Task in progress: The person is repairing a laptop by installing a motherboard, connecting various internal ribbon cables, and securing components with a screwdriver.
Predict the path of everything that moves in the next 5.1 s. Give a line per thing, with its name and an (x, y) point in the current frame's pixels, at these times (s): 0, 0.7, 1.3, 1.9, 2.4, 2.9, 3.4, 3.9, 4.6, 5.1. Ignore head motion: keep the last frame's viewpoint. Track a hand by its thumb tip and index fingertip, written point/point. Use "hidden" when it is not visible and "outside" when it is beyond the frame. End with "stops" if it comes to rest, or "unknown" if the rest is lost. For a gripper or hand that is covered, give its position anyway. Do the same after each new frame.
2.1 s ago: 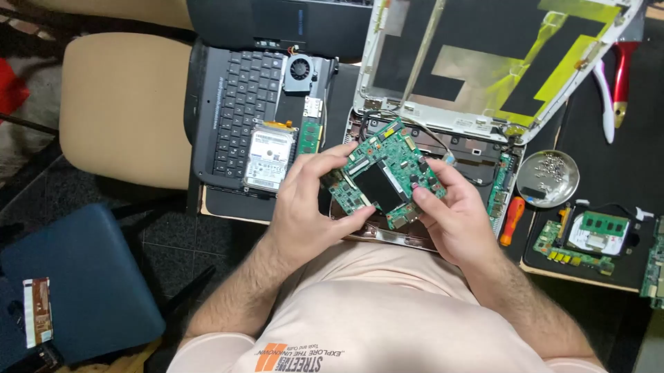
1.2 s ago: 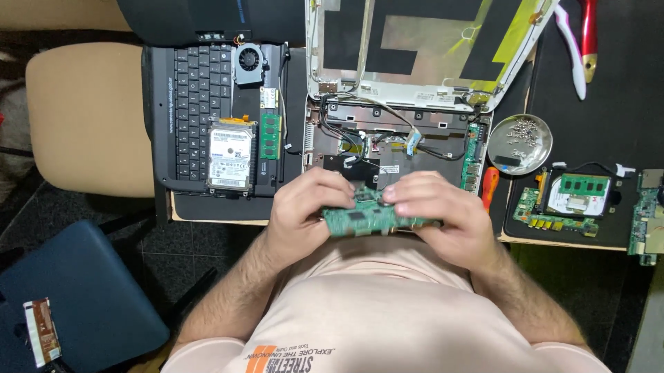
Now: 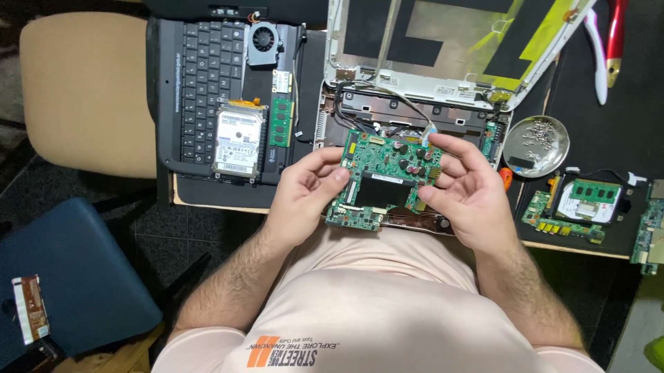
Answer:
green laptop motherboard: (382, 179) (372, 165) (390, 155) (394, 172) (373, 174) (310, 181) (309, 173) (308, 180) (313, 180) (316, 180)
left hand: (341, 171)/(352, 154) (339, 183)/(331, 150) (353, 181)/(345, 137) (393, 190)/(361, 134) (359, 216)/(348, 166) (298, 227)/(291, 171) (300, 220)/(290, 164) (298, 225)/(286, 173) (304, 226)/(292, 176) (307, 226)/(297, 176)
right hand: (416, 192)/(431, 138) (434, 185)/(429, 145) (416, 202)/(434, 163) (420, 188)/(422, 162) (384, 210)/(400, 170) (400, 195)/(406, 189) (395, 161)/(376, 144) (387, 151)/(370, 140) (376, 139)/(375, 129) (387, 130)/(360, 117)

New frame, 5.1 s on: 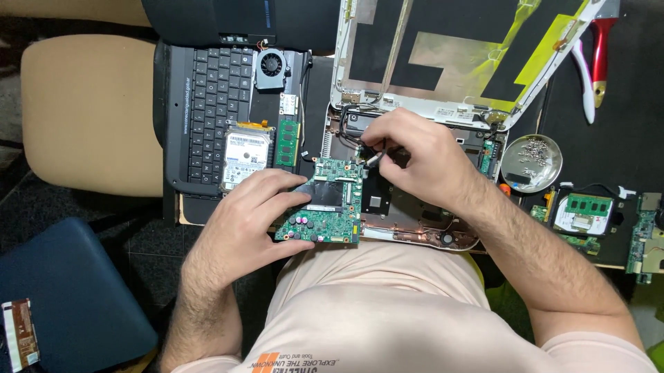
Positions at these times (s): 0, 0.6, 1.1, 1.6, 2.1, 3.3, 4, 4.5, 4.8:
green laptop motherboard: (325, 201) (324, 200) (324, 201) (327, 203) (350, 193) (363, 185) (368, 185) (371, 180) (370, 180)
black cable bundle with white connectors: (361, 146) (356, 141) (354, 140) (357, 138) (375, 130) (372, 134) (369, 140) (365, 145) (365, 145)
left hand: (317, 246)/(306, 197) (316, 245)/(306, 197) (317, 245)/(306, 198) (319, 248)/(310, 201) (341, 236)/(332, 191) (354, 223)/(348, 179) (359, 221)/(353, 175) stops
right hand: (391, 152)/(366, 140) (378, 157)/(370, 145) (379, 153)/(355, 148) (383, 153)/(373, 149) (388, 131)/(378, 131) (387, 138)/(373, 137) (382, 142)/(372, 141) (450, 175)/(455, 160) (457, 175)/(447, 160)

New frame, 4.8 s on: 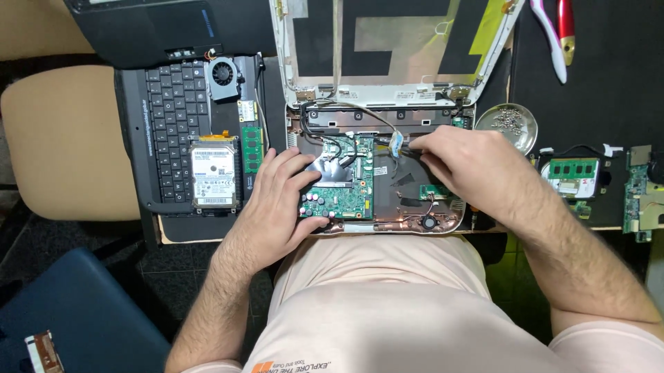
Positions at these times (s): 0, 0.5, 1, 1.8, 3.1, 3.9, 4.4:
single black cable: (413, 153) (440, 161) stops
left hand: (329, 219)/(317, 172) (330, 218)/(318, 170) (333, 215)/(320, 169) (325, 212)/(306, 177) (305, 137)/(310, 126) (305, 130)/(304, 132) (305, 129)/(312, 125)
right hand: (427, 158)/(415, 144) (443, 177)/(441, 174) (438, 178)/(439, 177) (371, 208)/(370, 192) stops

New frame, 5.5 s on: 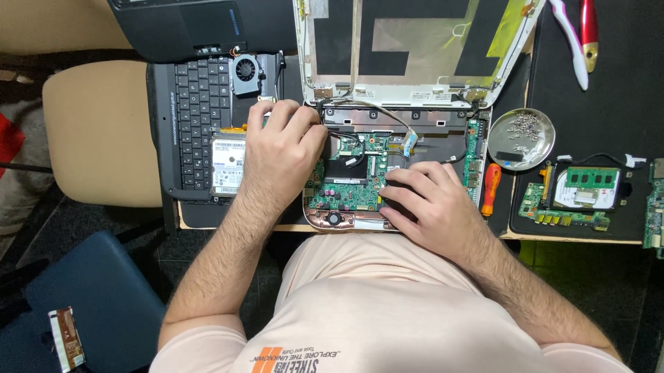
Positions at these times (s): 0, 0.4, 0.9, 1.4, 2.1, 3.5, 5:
orange screwdriver: (490, 192) (490, 192) (490, 192) (488, 184) (590, 151) (532, 174) (497, 210)
left hand: (319, 123)/(318, 132) (327, 154)/(329, 156) (341, 203)/(336, 195) (355, 190)/(350, 180) (365, 188)/(353, 170) (384, 195)/(372, 187) (429, 185)/(423, 186)
right hand: (383, 204)/(381, 192) (408, 206)/(406, 207) (466, 202)/(466, 201) (482, 204)/(499, 187) (558, 153)/(602, 141) (504, 180)/(534, 164) (464, 206)/(495, 203)

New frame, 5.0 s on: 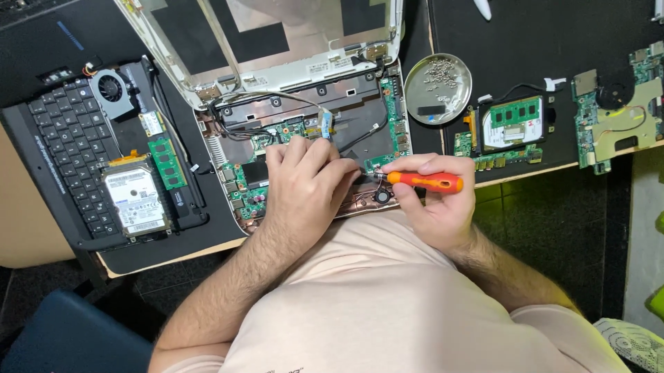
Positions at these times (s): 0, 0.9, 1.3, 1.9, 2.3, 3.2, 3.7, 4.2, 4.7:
orange screwdriver: (420, 181) (421, 181) (421, 179) (405, 170) (334, 193) (335, 192) (336, 180) (315, 207) (299, 221)
left hand: (355, 166)/(349, 169) (359, 172)/(351, 173) (359, 173)/(352, 174) (281, 188)/(282, 183) (297, 234)/(295, 215) (299, 234)/(298, 216) (301, 232)/(297, 218) (302, 233)/(299, 216) (304, 234)/(302, 212)
right hand: (392, 182)/(420, 171) (390, 182)/(424, 172) (392, 182)/(424, 168) (378, 181)/(415, 147) (326, 200)/(340, 171) (325, 199)/(335, 165) (325, 191)/(337, 148) (309, 207)/(304, 190) (293, 227)/(282, 238)

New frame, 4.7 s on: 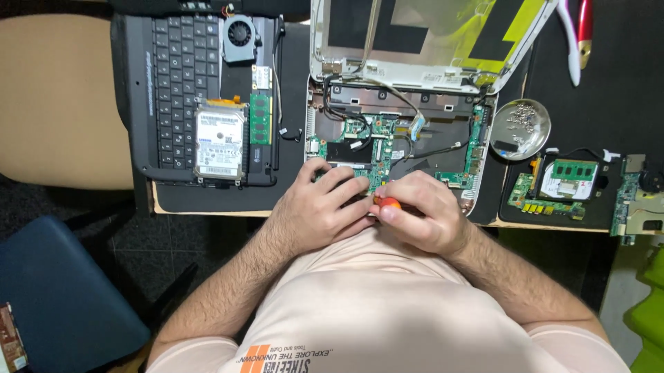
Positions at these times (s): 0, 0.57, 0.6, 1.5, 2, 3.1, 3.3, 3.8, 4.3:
orange screwdriver: (389, 204) (390, 206) (389, 205) (386, 205) (446, 191) (420, 157) (388, 157) (373, 165) (369, 171)
left hand: (375, 221)/(371, 201) (379, 223)/(368, 204) (379, 223)/(368, 204) (381, 223)/(367, 204) (379, 221)/(375, 203) (340, 207)/(327, 199) (336, 201)/(329, 191) (329, 191)/(322, 191) (331, 193)/(324, 190)
right hand: (375, 209)/(375, 214) (382, 208)/(382, 211) (382, 208)/(382, 211) (383, 210)/(380, 213) (423, 193)/(471, 188) (406, 169)/(455, 131) (380, 173)/(413, 138) (364, 178)/(399, 145) (360, 183)/(394, 156)

